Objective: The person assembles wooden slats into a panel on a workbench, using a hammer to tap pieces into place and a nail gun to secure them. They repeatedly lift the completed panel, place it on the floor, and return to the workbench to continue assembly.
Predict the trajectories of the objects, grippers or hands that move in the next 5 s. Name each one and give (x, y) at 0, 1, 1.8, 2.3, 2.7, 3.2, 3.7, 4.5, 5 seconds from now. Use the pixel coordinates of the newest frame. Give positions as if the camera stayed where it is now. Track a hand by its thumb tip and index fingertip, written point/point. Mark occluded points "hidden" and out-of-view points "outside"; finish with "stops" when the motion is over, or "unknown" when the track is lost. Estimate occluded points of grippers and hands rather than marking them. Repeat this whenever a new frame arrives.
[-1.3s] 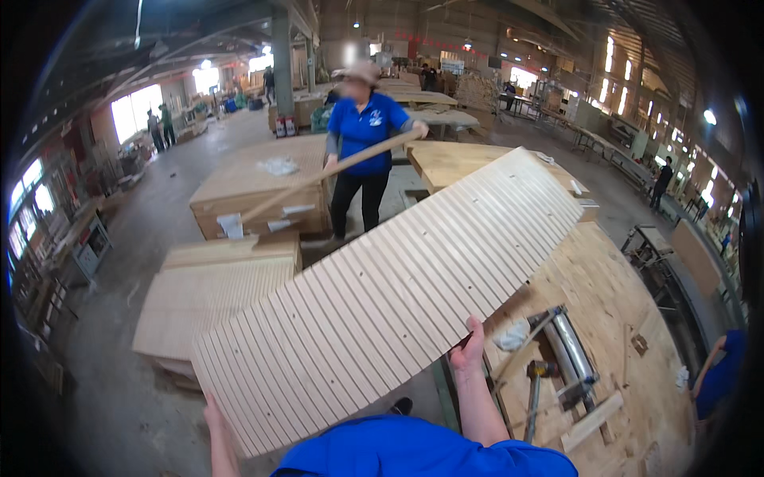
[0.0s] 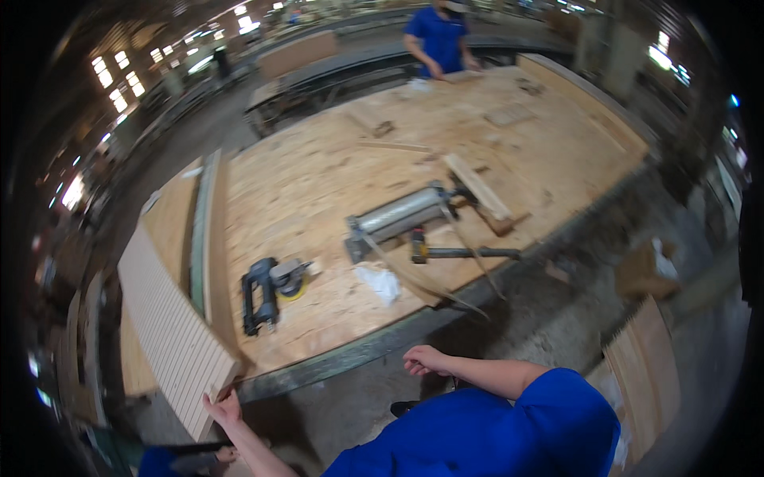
pair of grooved curved wooden panels: hidden (634, 393) (634, 393) (634, 393) (625, 378) (635, 381) (654, 359) (675, 357) (681, 333)
left hand: (204, 390)/(214, 378) (564, 323)/(556, 325) (640, 308)/(636, 305) (609, 343)/(603, 343) (601, 353)/(593, 350) (618, 356)/(608, 355) (628, 330)/(630, 325) (683, 326)/(683, 322) (680, 285)/(680, 279)
right hand: (405, 356)/(404, 360) (612, 380)/(610, 381) (624, 384)/(620, 388) (623, 370)/(618, 374) (614, 382)/(607, 389) (627, 390)/(623, 394) (634, 348)/(628, 358) (653, 378)/(654, 370) (650, 358)/(653, 348)

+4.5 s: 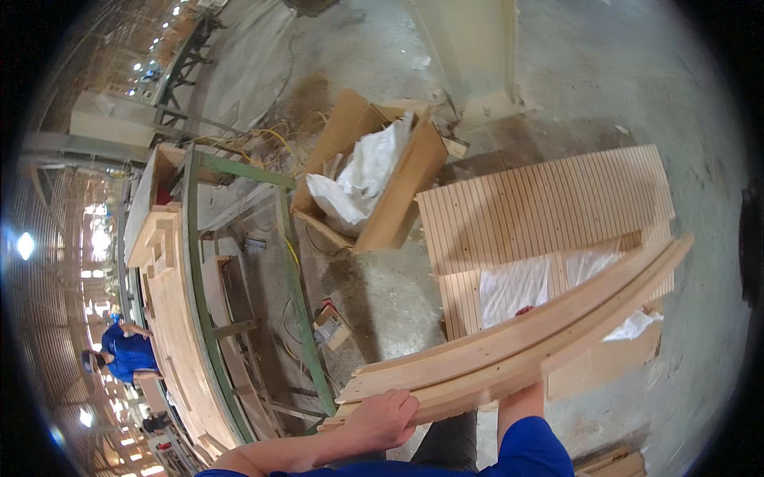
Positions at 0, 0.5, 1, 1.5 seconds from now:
pair of grooved curved wooden panels: (525, 342) (433, 417) (254, 442) (199, 422)
left hand: (410, 429)/(408, 411) outside/(278, 460) outside outside
right hand: (547, 318)/(534, 303) (476, 379)/(460, 372) (299, 408)/(292, 386) (231, 382)/(239, 383)

